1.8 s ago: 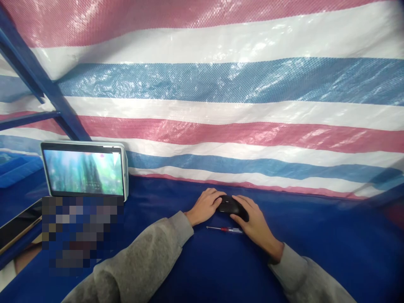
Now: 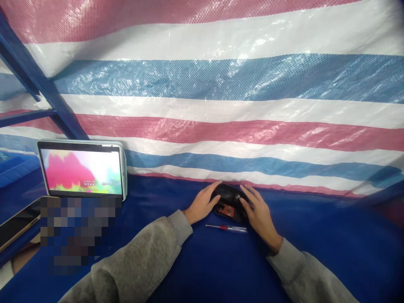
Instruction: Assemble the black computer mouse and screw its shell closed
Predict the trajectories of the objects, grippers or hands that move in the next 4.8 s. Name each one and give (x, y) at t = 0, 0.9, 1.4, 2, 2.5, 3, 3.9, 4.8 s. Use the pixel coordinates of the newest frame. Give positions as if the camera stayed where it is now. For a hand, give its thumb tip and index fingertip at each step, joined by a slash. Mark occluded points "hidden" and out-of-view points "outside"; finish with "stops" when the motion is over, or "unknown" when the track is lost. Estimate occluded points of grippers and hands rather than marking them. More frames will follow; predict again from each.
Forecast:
green and brown circuit board: (226, 210) (227, 210) (231, 198) (233, 197) (233, 197) (233, 196) (234, 201) (235, 200)
left hand: (219, 196)/(223, 182) (225, 210)/(223, 204) (229, 200)/(228, 192) (226, 202)/(230, 190) (227, 202)/(231, 189) (227, 204)/(231, 190) stops
right hand: (243, 199)/(240, 186) (242, 201)/(237, 193) (236, 205)/(235, 190) (239, 205)/(240, 190) (240, 204)/(240, 191) (243, 203)/(240, 198) (240, 204)/(241, 214) (241, 204)/(244, 189)

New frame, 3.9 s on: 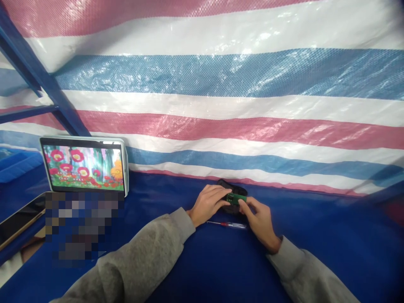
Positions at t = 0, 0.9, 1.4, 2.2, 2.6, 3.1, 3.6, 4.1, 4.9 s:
black mouse top shell: (232, 187) (232, 187) (232, 187) (232, 187) (232, 187) (232, 187) (231, 190) (232, 190) (235, 195)
green and brown circuit board: (235, 199) (236, 197) (235, 198) (235, 199) (231, 204) (230, 205) (230, 205) (229, 204) (232, 207)
left hand: (231, 204)/(232, 192) (230, 203)/(232, 189) (228, 200)/(232, 191) (228, 203)/(232, 193) (226, 205)/(226, 199) (225, 206)/(226, 200) (225, 206)/(225, 200) (225, 205)/(225, 198) (231, 207)/(228, 184)
right hand: (241, 202)/(242, 211) (242, 202)/(245, 187) (243, 202)/(239, 195) (240, 204)/(241, 216) (252, 198)/(245, 196) (250, 199)/(243, 197) (245, 197)/(243, 189) (244, 195)/(243, 195) (251, 185)/(249, 192)

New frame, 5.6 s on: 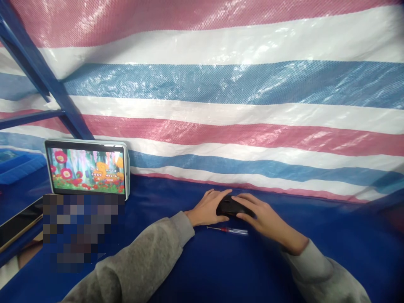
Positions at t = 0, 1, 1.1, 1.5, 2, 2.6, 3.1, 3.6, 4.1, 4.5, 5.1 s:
black mouse base: (232, 215) (232, 205) (232, 204) (232, 201) (232, 202) stops
small clear and red screwdriver: (230, 231) (230, 231) (230, 231) (230, 231) (230, 231) (240, 197) (239, 188) (239, 188) (238, 188) (254, 185) (250, 188)
left hand: (230, 221)/(233, 191) (229, 220)/(233, 192) (230, 219)/(232, 192) (232, 210)/(232, 193) (232, 213)/(236, 199) (225, 199)/(229, 198) (227, 200)/(226, 198) (225, 198)/(225, 198) (228, 202)/(227, 194) (234, 221)/(234, 198) (234, 218)/(232, 195)
right hand: (239, 213)/(231, 197) (236, 215)/(228, 201) (239, 216)/(229, 200) (242, 203)/(235, 195) (247, 234)/(250, 229) (245, 193)/(245, 196) (248, 183)/(249, 185) (248, 182)/(248, 185) (247, 183)/(249, 183) (258, 178)/(260, 179) (251, 183)/(252, 185)

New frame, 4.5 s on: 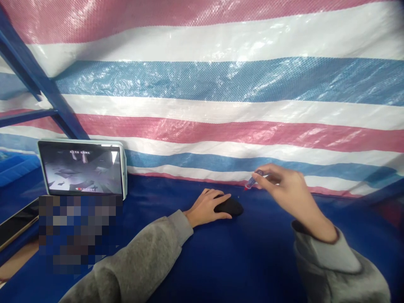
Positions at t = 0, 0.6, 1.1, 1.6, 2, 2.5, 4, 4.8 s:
right hand: (254, 175)/(257, 176) (247, 180)/(249, 182) (245, 183)/(245, 185) (247, 181)/(245, 182) (246, 179)/(244, 176) (247, 180)/(244, 181) (245, 181)/(244, 184) (248, 181)/(244, 183)

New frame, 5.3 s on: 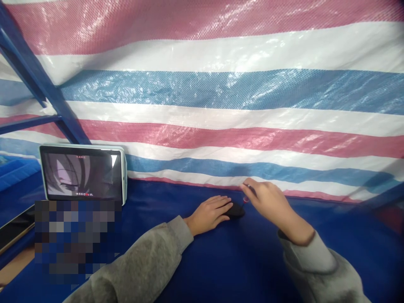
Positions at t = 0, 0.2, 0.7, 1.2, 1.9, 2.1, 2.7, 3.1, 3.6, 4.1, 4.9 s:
right hand: (243, 186)/(245, 190) (246, 185)/(243, 187) (252, 191)/(244, 190) (246, 187)/(247, 192) (249, 189)/(243, 192) (247, 188)/(244, 191) (250, 190)/(244, 193) (243, 187)/(246, 192) (244, 187)/(246, 188) (245, 188)/(242, 186) (249, 188)/(244, 190)

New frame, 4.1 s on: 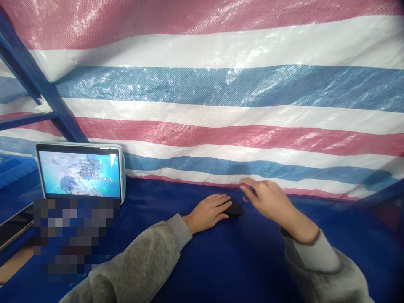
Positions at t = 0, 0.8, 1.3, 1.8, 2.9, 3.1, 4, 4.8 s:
black mouse top shell: (233, 210) (233, 210) (233, 210) (232, 211) (233, 210) (232, 210) (224, 201) (228, 210)
black mouse base: (234, 207) (233, 207) (233, 207) (233, 207) (233, 207) (233, 207) (228, 196) hidden
small clear and red screwdriver: (246, 195) (247, 195) (246, 196) (246, 195) (245, 193) (245, 194) (222, 233) (224, 233)
left hand: (229, 217)/(234, 204) (229, 217)/(234, 204) (229, 218)/(234, 204) (230, 217)/(234, 204) (229, 217)/(234, 203) (229, 216)/(234, 203) (223, 202)/(225, 194) (220, 203)/(223, 203)
right hand: (243, 186)/(240, 184) (247, 186)/(242, 188) (239, 187)/(241, 190) (245, 187)/(244, 192) (242, 185)/(243, 187) (239, 186)/(242, 187) (231, 227)/(226, 225) (230, 215)/(229, 200)

